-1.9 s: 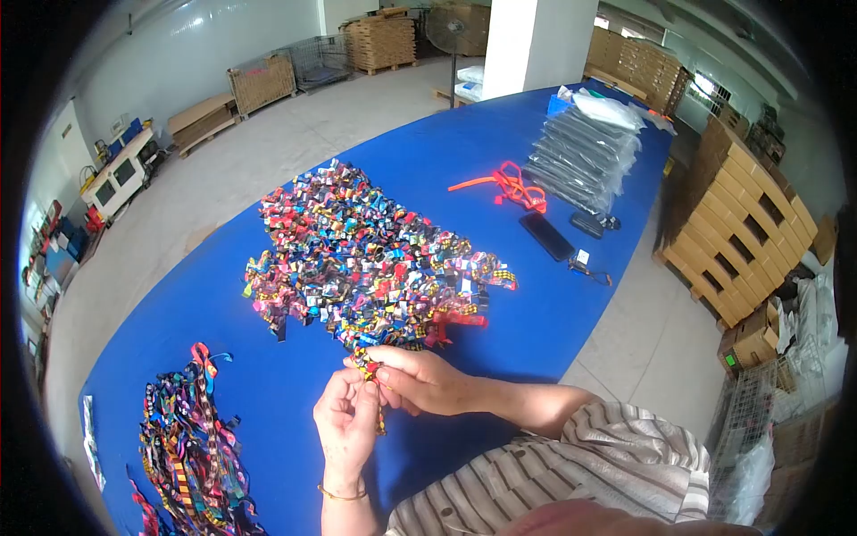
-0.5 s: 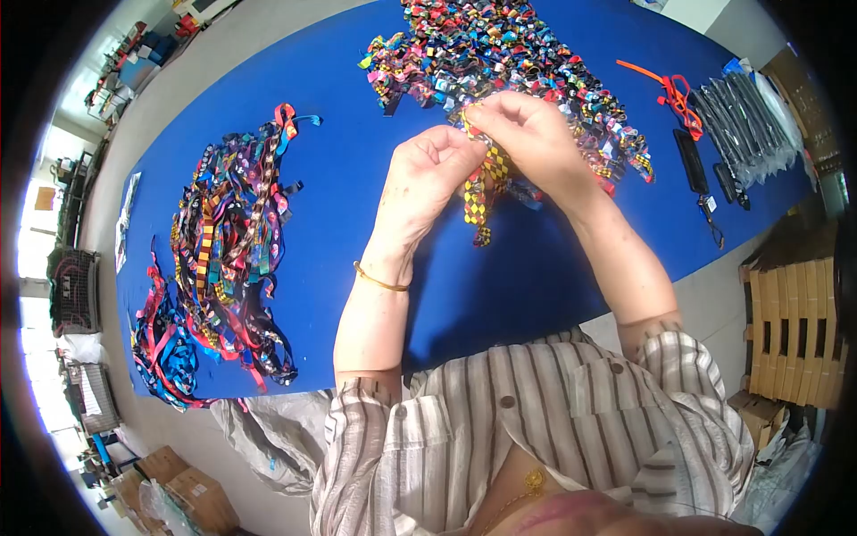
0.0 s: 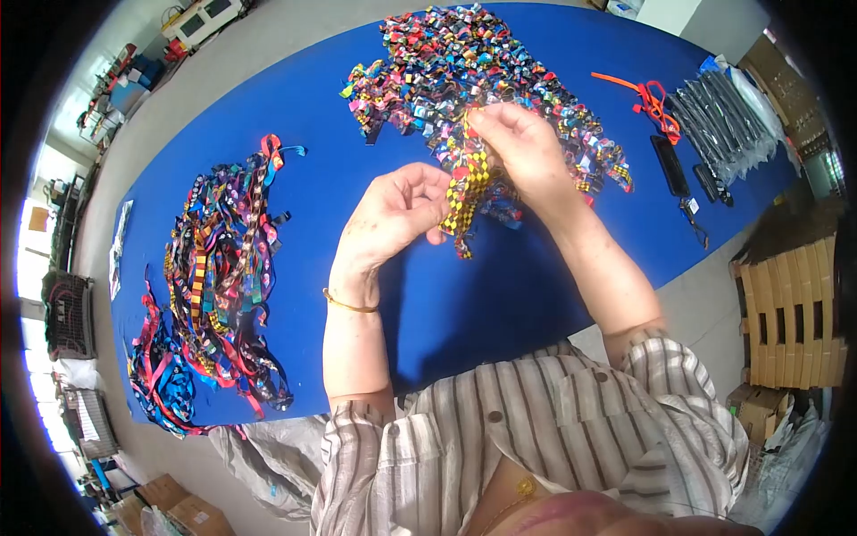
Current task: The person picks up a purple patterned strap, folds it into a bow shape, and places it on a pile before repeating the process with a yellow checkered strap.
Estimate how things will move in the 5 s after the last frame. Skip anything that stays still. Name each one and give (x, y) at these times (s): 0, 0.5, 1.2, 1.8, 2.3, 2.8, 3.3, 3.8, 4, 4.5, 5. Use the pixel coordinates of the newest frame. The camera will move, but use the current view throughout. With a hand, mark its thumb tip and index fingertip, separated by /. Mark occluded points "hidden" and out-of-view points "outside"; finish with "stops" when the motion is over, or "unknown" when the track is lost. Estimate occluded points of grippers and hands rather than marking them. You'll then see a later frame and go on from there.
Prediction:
yellow checkered strap: (469, 185) (445, 196) (409, 200) (402, 220) (412, 180) (406, 152) (414, 159) (418, 167) (416, 151) (439, 183) (446, 185)
left hand: (449, 207)/(455, 190) (437, 179)/(443, 168) (408, 155)/(409, 158) (401, 151)/(405, 155) (391, 146)/(390, 158) (402, 157)/(409, 152) (411, 168)/(422, 164) (415, 169)/(428, 171) (417, 162)/(430, 173) (429, 168)/(435, 195) (439, 170)/(439, 187)
right hand: (476, 115)/(469, 127) (444, 149)/(436, 156) (418, 205)/(422, 196) (406, 200)/(413, 199) (424, 183)/(421, 184) (427, 170)/(425, 186) (433, 157)/(408, 153) (426, 173)/(408, 153) (425, 178)/(409, 152) (430, 156)/(428, 164) (436, 155)/(432, 166)

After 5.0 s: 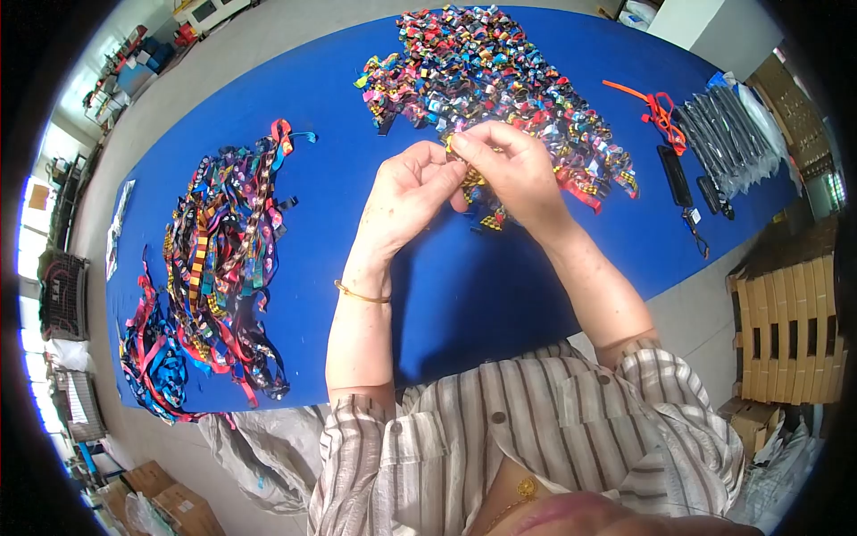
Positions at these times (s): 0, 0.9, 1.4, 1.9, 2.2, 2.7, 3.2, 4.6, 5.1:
yellow checkered strap: (467, 174) (425, 161) (410, 160) (429, 158) (449, 154) (464, 168) (465, 166) (455, 161) (458, 151)
left hand: (461, 159)/(459, 176) (404, 133)/(419, 143) (387, 128)/(399, 135) (413, 132)/(433, 132) (431, 141)/(442, 148) (457, 156)/(463, 172) (457, 157)/(463, 173) (447, 145)/(458, 159) (424, 137)/(439, 135)
right hand: (460, 144)/(455, 154) (449, 185)/(448, 189) (448, 189)/(442, 170) (470, 145)/(451, 145) (471, 144)/(455, 142) (474, 161)/(450, 171) (479, 163)/(464, 158) (469, 165)/(459, 165) (503, 134)/(492, 137)

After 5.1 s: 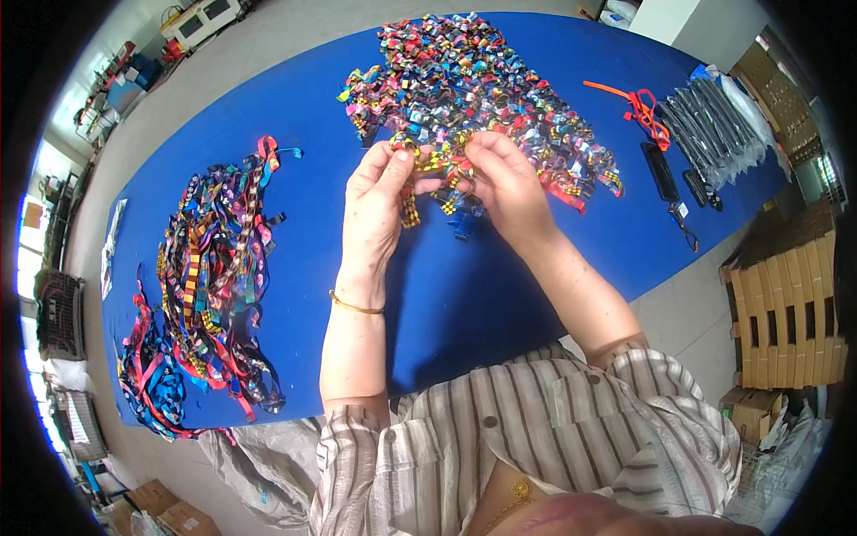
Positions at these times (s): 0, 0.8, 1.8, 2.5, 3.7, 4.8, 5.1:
yellow checkered strap: (435, 161) (441, 162) (434, 175) (449, 173) (439, 181) (457, 185) (452, 185)
left hand: (401, 149)/(416, 146) (435, 165)/(446, 156) (414, 152)/(427, 152) (428, 160)/(443, 159) (425, 153)/(430, 159) (446, 177)/(438, 170) (443, 172)/(445, 170)
right hand: (478, 142)/(468, 146) (459, 163)/(452, 170) (465, 153)/(454, 157) (478, 156)/(464, 165) (465, 158)/(460, 150) (472, 175)/(465, 161) (460, 175)/(457, 154)

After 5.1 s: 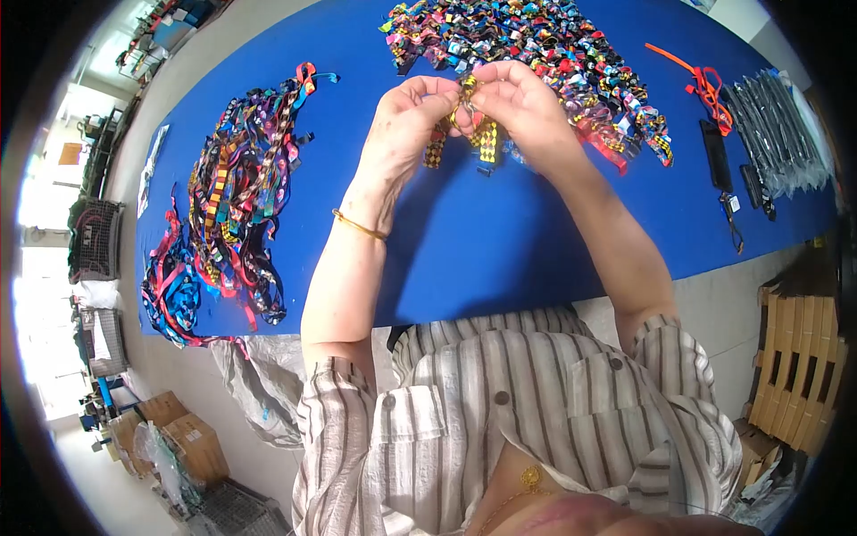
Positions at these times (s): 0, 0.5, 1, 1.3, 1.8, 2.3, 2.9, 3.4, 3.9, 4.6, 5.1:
yellow checkered strap: (465, 107) (459, 110) (455, 120) (461, 128) (458, 128) (431, 115) (446, 115) (448, 112) (448, 114) (464, 126) (463, 139)
left hand: (454, 91)/(459, 91) (446, 102)/(455, 101) (462, 114)/(464, 108) (458, 115)/(462, 110) (450, 123)/(444, 118) (441, 115)/(433, 111) (449, 119)/(442, 117) (446, 116)/(440, 115) (450, 118)/(444, 115) (447, 127)/(450, 111) (464, 140)/(467, 118)
right hand: (474, 97)/(475, 77) (467, 103)/(464, 81) (466, 117)/(464, 87) (468, 89)/(463, 94) (455, 99)/(455, 107) (452, 115)/(449, 106) (459, 107)/(452, 102) (463, 115)/(462, 119) (458, 127)/(461, 133) (479, 122)/(481, 128) (465, 136)/(474, 145)

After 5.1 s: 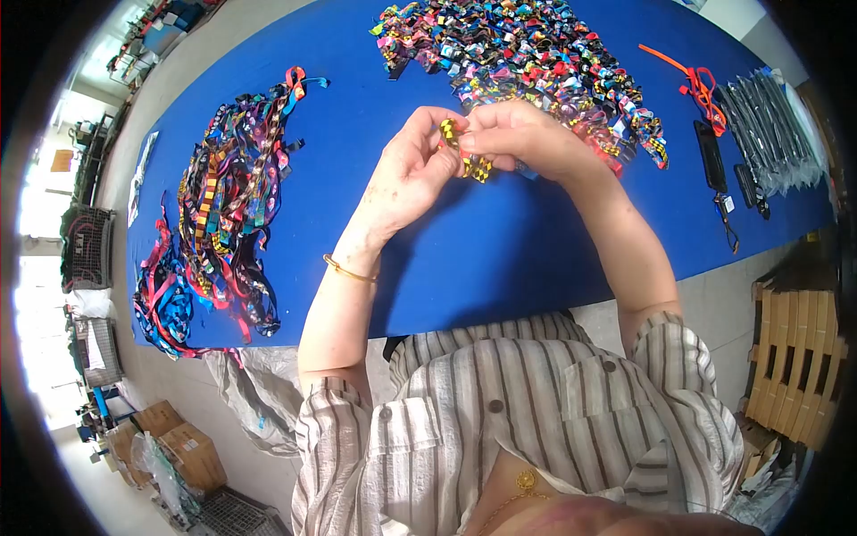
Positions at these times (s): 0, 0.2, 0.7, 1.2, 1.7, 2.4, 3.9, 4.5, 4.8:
yellow checkered strap: (459, 147) (458, 150) (462, 152) (452, 141) (435, 156) (439, 141) (446, 148) (418, 138) (400, 145)
left hand: (461, 148)/(463, 125) (462, 145)/(461, 131) (455, 141)/(447, 131) (447, 135)/(437, 138) (438, 143)/(435, 146) (439, 142)/(424, 147) (439, 151)/(439, 142) (399, 119)/(412, 106) (392, 115)/(412, 113)
right hand: (462, 145)/(471, 154) (459, 148)/(474, 155) (457, 116)/(465, 146) (452, 117)/(450, 118) (454, 164)/(452, 158) (450, 154)/(446, 132) (458, 153)/(460, 162) (450, 117)/(446, 125) (443, 110)/(440, 115)

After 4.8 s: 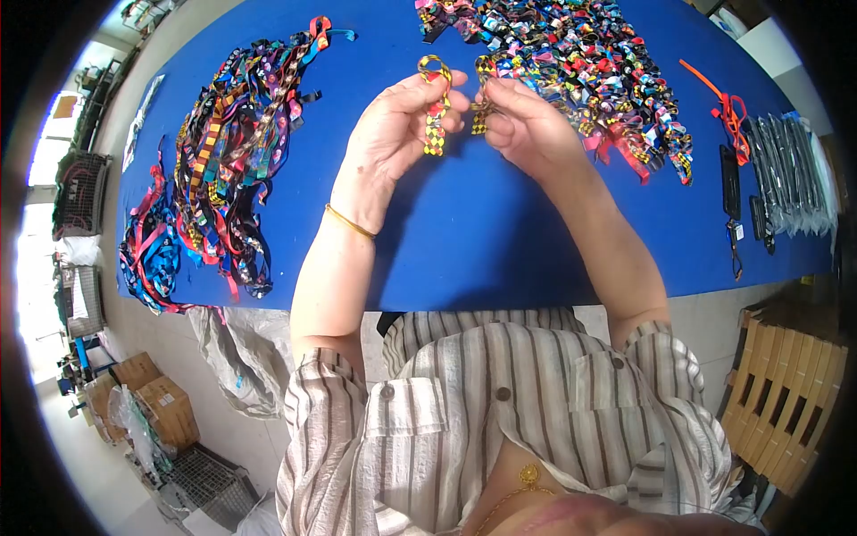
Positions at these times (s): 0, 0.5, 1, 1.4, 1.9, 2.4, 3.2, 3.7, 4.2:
yellow checkered strap: (439, 110) (466, 106) (470, 112) (474, 121) (493, 133) (488, 137) (469, 133) (481, 133) (486, 140)
left hand: (439, 76)/(459, 78) (461, 111)/(453, 105) (463, 119)/(466, 112) (487, 125)/(481, 123) (499, 131)/(485, 133) (483, 119)/(467, 125) (472, 131)/(454, 137) (482, 148)/(458, 145) (484, 146)/(461, 148)
right hand: (493, 81)/(487, 86) (479, 117)/(481, 128) (482, 120)/(487, 133) (485, 133)/(493, 143) (495, 104)/(508, 137) (493, 120)/(495, 111) (490, 151)/(491, 136) (495, 160)/(487, 117) (492, 161)/(494, 130)

